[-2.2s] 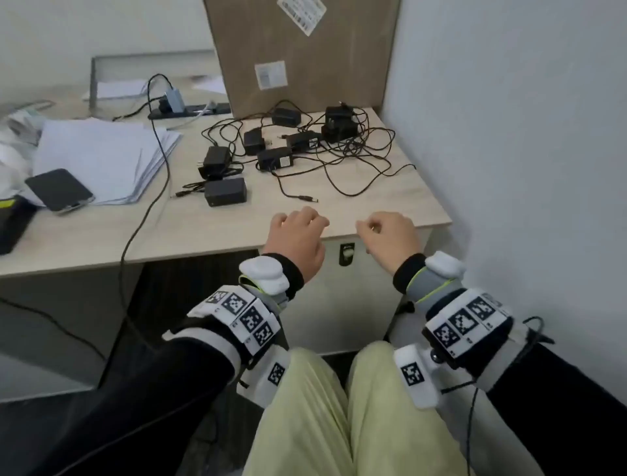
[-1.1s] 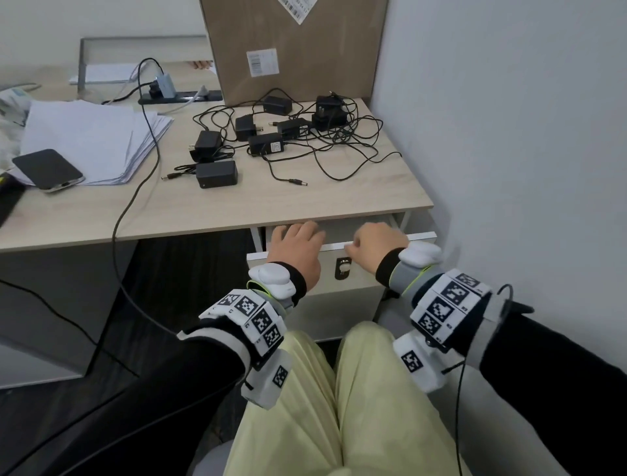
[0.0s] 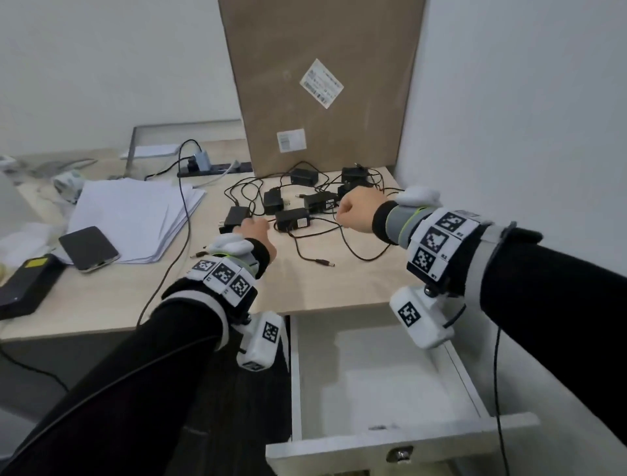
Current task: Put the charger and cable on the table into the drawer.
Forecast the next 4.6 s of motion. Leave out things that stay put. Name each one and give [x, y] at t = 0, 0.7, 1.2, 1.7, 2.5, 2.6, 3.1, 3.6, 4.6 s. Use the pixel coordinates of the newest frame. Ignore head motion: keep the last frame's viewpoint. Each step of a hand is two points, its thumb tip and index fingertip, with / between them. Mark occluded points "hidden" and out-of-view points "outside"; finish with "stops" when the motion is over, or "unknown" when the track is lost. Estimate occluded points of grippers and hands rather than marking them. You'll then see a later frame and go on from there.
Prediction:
black charger with tied cable: hidden [258, 213] [247, 208] [248, 223] [276, 177] [278, 179] [252, 149] [188, 120] [249, 138]
black charger with cable: [292, 220] [292, 220] [291, 230] [294, 238] [312, 183] [315, 179] [296, 150] [241, 121] [306, 149]
left hand: [267, 246]/[266, 230] [268, 217]/[255, 221] [249, 203]/[253, 219] [252, 218]/[257, 232] [297, 183]/[281, 190] [309, 189]/[284, 190] [288, 170]/[267, 168] [235, 137]/[207, 140] [283, 146]/[285, 173]
right hand: [342, 212]/[340, 222] [303, 214]/[296, 204] [295, 240]/[301, 228] [297, 248]/[302, 225] [293, 181]/[303, 181] [291, 177]/[301, 182] [308, 252]/[306, 237] [371, 188]/[372, 197] [328, 254]/[314, 220]

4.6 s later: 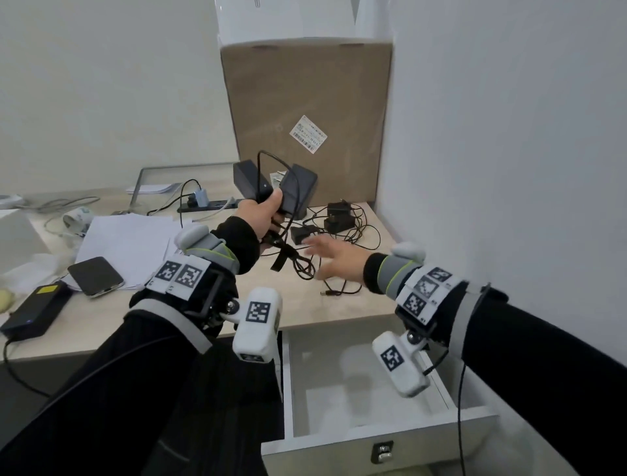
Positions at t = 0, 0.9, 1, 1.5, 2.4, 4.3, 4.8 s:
black charger with tied cable: [252, 183] [199, 183] [203, 191] [270, 230] [337, 318] hidden hidden
black charger with cable: [297, 190] [248, 191] [248, 202] [307, 257] [366, 363] [364, 375] [359, 377]
left hand: [278, 188]/[280, 210] [229, 188]/[230, 213] [233, 195]/[220, 221] [291, 251]/[272, 253] [350, 358]/[342, 372] unknown
right hand: [316, 277]/[304, 248] [322, 325]/[325, 330] [317, 313]/[318, 321] [337, 273]/[335, 282] [390, 396]/[397, 413] [373, 351]/[385, 329] [377, 371]/[391, 368]

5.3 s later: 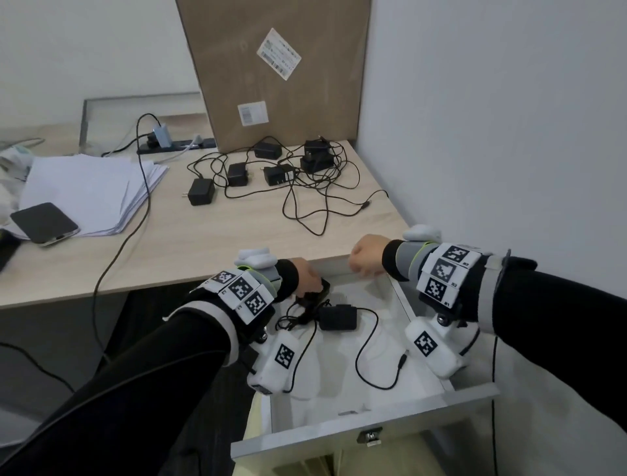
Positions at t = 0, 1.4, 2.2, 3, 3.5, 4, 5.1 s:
black charger with cable: [201, 191] [208, 192] [224, 189] [282, 281] [266, 274] [258, 231] [274, 246]
black charger with cable: [237, 174] [231, 172] [238, 161] [302, 240] [277, 237] [254, 191] [283, 207]
left hand: [316, 284]/[313, 285] [213, 196]/[200, 184] [224, 142]/[243, 167] [276, 161]/[282, 173] [310, 127]/[313, 163] [236, 45]/[249, 88] [270, 92]/[281, 106]
right hand: [352, 267]/[353, 273] [233, 182]/[233, 167] [239, 186]/[233, 146] [306, 262]/[274, 216] [309, 172]/[308, 102] [329, 174]/[331, 193] [277, 169]/[269, 162]

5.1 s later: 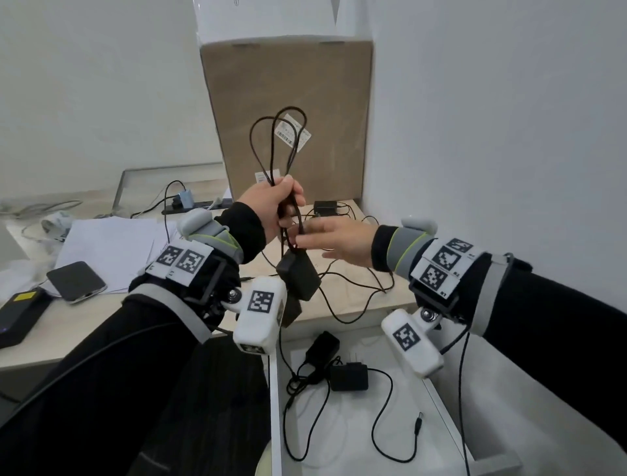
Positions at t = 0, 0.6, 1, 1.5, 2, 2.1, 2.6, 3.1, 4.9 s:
black charger with cable: [290, 309] [245, 276] [279, 322] [288, 317] [297, 313] [294, 313] [253, 306] [326, 369] [353, 455]
black charger with cable: [299, 274] [256, 270] [289, 277] [299, 283] [294, 276] [291, 274] [271, 289] [352, 369] [373, 407]
left hand: [289, 178]/[298, 190] [268, 185]/[279, 194] [327, 185]/[318, 197] [336, 198]/[323, 207] [299, 179]/[305, 194] [294, 175]/[300, 190] [279, 190]/[285, 207] [340, 275]/[349, 283] [330, 403]/[316, 395]
right hand: [294, 241]/[286, 233] [360, 222]/[366, 226] [323, 143]/[327, 159] [315, 144]/[314, 158] [323, 238]/[316, 237] [319, 244]/[316, 252] [332, 234]/[329, 241] [360, 315]/[366, 296] [336, 388]/[331, 366]

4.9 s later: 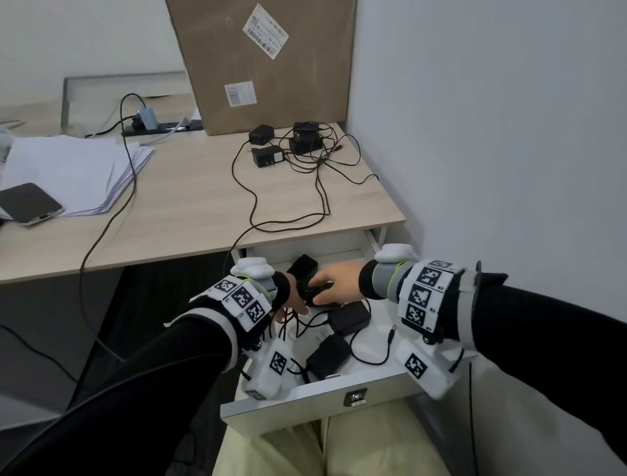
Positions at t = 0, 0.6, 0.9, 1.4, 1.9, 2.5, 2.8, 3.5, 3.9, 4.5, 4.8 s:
black charger with cable: [306, 143] [306, 143] [306, 143] [306, 143] [306, 143] [306, 143] [313, 129] [330, 168] [328, 170] [323, 181] [316, 185]
left hand: [307, 314]/[294, 309] [300, 274]/[303, 271] [309, 287]/[313, 288] [314, 244]/[307, 253] [285, 229]/[280, 216] [287, 194]/[287, 206] [263, 110]/[270, 123] [251, 87]/[259, 87] [289, 81]/[289, 100] [262, 53]/[274, 67] [251, 47]/[265, 57]
right hand: [312, 299]/[308, 282] [314, 258]/[323, 269] [323, 276]/[324, 283] [333, 219]/[329, 224] [335, 207]/[327, 208] [294, 189]/[295, 188] [298, 159]/[295, 156] [281, 9]/[274, 18] outside/[263, 7] [297, 60]/[312, 63] [289, 151]/[290, 137]

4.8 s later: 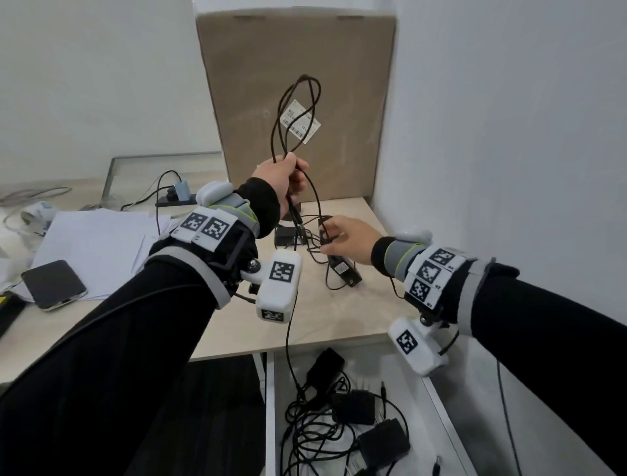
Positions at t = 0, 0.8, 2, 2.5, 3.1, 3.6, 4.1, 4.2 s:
black charger with cable: [344, 270] [305, 262] [350, 262] [324, 198] [355, 212] [361, 208] [364, 196] [366, 198]
black charger with cable: hidden [290, 210] [292, 218] [292, 218] [292, 218] [296, 220] [300, 222] [300, 234]
left hand: [290, 156]/[303, 168] [265, 136]/[278, 147] [233, 160]/[247, 170] [275, 215]/[281, 224] [320, 227]/[326, 228] [306, 210]/[319, 202] [301, 171]/[313, 166] [301, 174]/[314, 172]
right hand: [320, 249]/[321, 232] [295, 256]/[310, 223] [336, 222]/[346, 234] [325, 155]/[314, 166] [340, 166]/[331, 178] [360, 170]/[346, 173] [372, 153]/[359, 153] [375, 151]/[364, 153]

